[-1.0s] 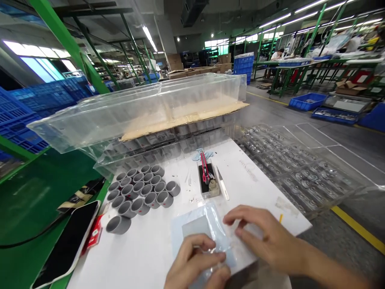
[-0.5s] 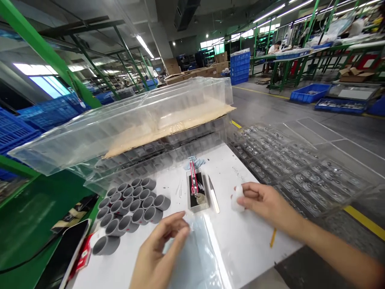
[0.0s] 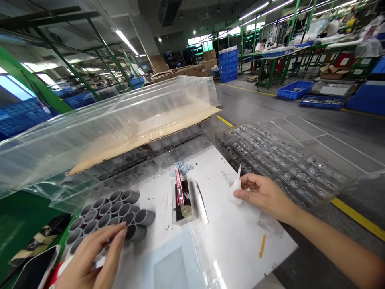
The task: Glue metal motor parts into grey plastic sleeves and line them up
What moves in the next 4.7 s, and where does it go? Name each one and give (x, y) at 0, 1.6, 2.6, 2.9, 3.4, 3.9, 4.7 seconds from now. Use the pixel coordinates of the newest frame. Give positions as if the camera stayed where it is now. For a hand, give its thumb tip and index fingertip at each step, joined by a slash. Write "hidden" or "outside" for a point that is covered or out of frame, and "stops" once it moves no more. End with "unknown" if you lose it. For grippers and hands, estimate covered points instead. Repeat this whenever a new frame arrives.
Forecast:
white glue bottle: (236, 189) (226, 257) (166, 264) (168, 265) (169, 263) (170, 262) outside
left hand: (124, 238)/(124, 227) outside outside/(151, 285) outside/(154, 286) outside/(153, 286) outside/(152, 286) outside
right hand: (235, 192)/(236, 190) (210, 260)/(212, 239) (155, 266)/(157, 278) (154, 271)/(166, 283) (155, 267)/(167, 281) (156, 265)/(163, 276) outside

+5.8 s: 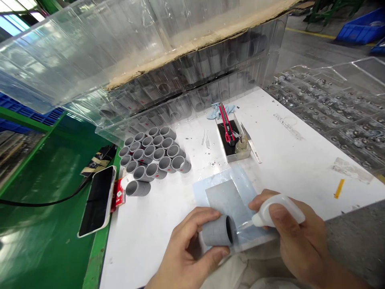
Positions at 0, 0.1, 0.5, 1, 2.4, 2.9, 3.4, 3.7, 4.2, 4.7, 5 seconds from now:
left hand: (225, 245)/(220, 218) (226, 245)/(220, 218) (225, 246)/(219, 218) (226, 252)/(221, 220) (219, 242)/(216, 226) (217, 242)/(215, 223) (218, 242)/(215, 221) (221, 243)/(216, 213) (223, 247)/(217, 223) stops
right hand: (273, 210)/(257, 210) (274, 211)/(257, 209) (273, 205)/(257, 208) (274, 201)/(255, 200) (276, 206)/(257, 204) (268, 209)/(252, 205) (268, 211)/(252, 211) (274, 209)/(256, 207) (269, 211)/(253, 205) (265, 212)/(253, 210) (266, 213)/(253, 213)

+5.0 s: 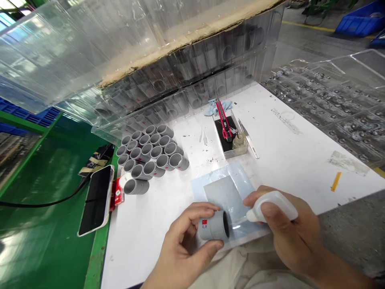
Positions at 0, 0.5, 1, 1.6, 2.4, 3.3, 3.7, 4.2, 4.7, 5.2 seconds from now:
white glue bottle: (273, 207) (280, 203) (277, 201) (275, 201) (274, 204) (272, 204) (282, 201) (277, 200) (274, 200) (273, 203)
left hand: (220, 240)/(214, 217) (220, 240)/(212, 218) (217, 240)/(213, 233) (216, 242)/(213, 235) (218, 240)/(214, 233) (217, 240)/(214, 233) (220, 239)/(213, 214) (216, 238)/(212, 223) stops
right hand: (263, 207)/(250, 208) (276, 199)/(257, 201) (269, 201)/(256, 198) (266, 199)/(254, 201) (265, 201)/(251, 207) (262, 201)/(250, 207) (281, 197)/(259, 198) (271, 200)/(255, 197) (267, 197)/(254, 200) (263, 199)/(251, 205)

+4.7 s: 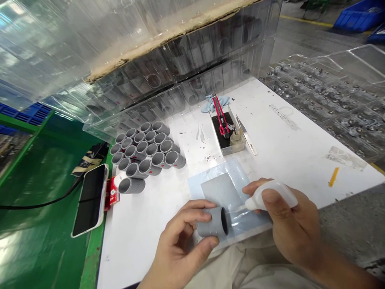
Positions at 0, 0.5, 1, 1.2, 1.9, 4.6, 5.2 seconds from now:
white glue bottle: (271, 197) (271, 200) (272, 197) (269, 196) (269, 200) (262, 128) (262, 128)
left hand: (213, 237)/(209, 222) (213, 236)/(208, 222) (215, 237)/(210, 239) (217, 237)/(211, 242) (216, 235)/(212, 246) unknown
right hand: (264, 194)/(251, 197) (260, 196)/(248, 202) (264, 195)/(250, 197) (260, 193)/(248, 195) (258, 198)/(247, 207) (313, 138)/(323, 139) (307, 168)/(288, 162)

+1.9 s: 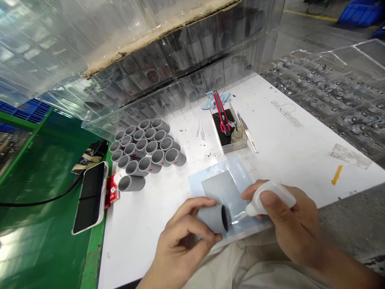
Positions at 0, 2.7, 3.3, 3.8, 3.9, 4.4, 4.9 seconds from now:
white glue bottle: (271, 198) (264, 125) stops
grey plastic sleeve: (213, 219) hidden hidden (205, 211) (206, 213) (203, 215) (203, 215)
round metal motor part: hidden hidden (296, 162) (294, 166) (285, 169) (222, 211) (221, 213)
right hand: (260, 196)/(248, 205) (315, 135)/(326, 137) (310, 166)/(290, 160) (301, 171)/(292, 166) (294, 175)/(282, 165) (233, 216)/(220, 205) (233, 215)/(220, 208)

